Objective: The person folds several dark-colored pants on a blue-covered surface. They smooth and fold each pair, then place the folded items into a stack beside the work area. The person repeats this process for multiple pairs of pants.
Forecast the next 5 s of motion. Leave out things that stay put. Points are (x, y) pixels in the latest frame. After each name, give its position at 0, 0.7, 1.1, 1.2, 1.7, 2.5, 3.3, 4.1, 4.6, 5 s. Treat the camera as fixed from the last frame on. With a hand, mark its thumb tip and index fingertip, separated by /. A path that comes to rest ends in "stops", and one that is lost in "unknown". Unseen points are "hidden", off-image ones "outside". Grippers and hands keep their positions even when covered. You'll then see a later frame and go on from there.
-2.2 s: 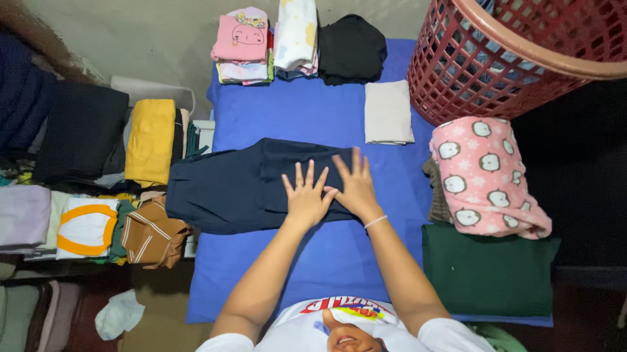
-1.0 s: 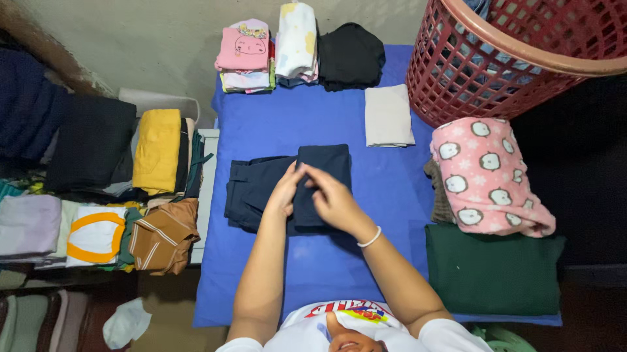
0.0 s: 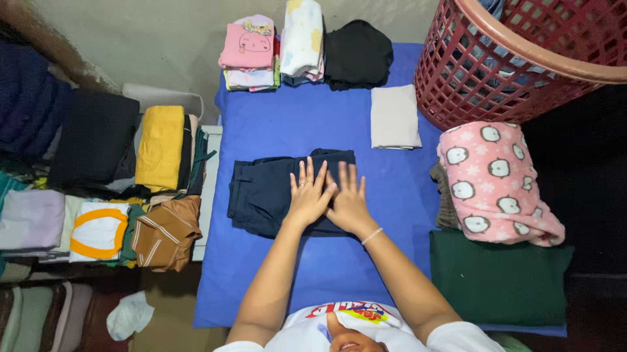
dark navy pants: (289, 194) (294, 178) (279, 180) (275, 183) (282, 193) (296, 206) (175, 239) outside outside outside
left hand: (335, 186)/(323, 161) (258, 162)/(281, 156) (256, 176)/(250, 156) (252, 182)/(243, 157) (273, 193)/(258, 170) (281, 215)/(265, 180) (131, 262)/(146, 253) outside outside (10, 80)/outside
right hand: (322, 206)/(329, 172) (291, 210)/(300, 158) (260, 233)/(246, 213) (270, 216)/(256, 197) (268, 202)/(268, 171) (284, 175)/(282, 174) (189, 180)/(194, 182) (186, 202)/(191, 198) (183, 199)/(190, 194) (181, 198)/(186, 194)

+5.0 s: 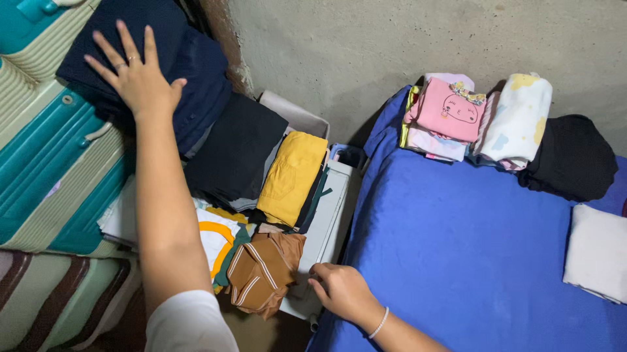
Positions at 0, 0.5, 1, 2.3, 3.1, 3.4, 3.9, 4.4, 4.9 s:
dark navy pants: (125, 51) (138, 48) stops
left hand: (182, 84)/(146, 32) (173, 94)/(139, 55) (303, 314)/(282, 291) (480, 308)/(468, 272) (470, 313)/(463, 282) (473, 316)/(465, 283) (467, 315)/(459, 283) (474, 317)/(466, 286) (472, 319)/(463, 289)
right hand: (311, 283)/(315, 278) (308, 285)/(312, 279) (306, 286)/(307, 274) outside outside outside outside outside outside

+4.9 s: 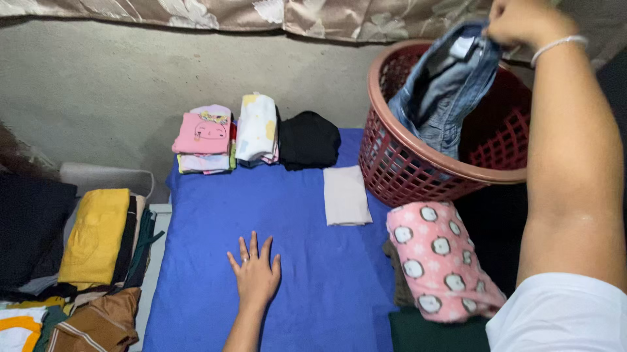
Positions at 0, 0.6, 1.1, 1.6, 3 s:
blue denim jeans: (446, 93) (422, 131) (459, 87) (459, 69) outside
left hand: (277, 257)/(268, 239) (279, 255)/(270, 236) (278, 256)/(269, 237) (279, 253)/(270, 234) outside
right hand: (483, 34)/(494, 33) (441, 116)/(440, 115) outside/(530, 6) outside (439, 319)/(446, 313)

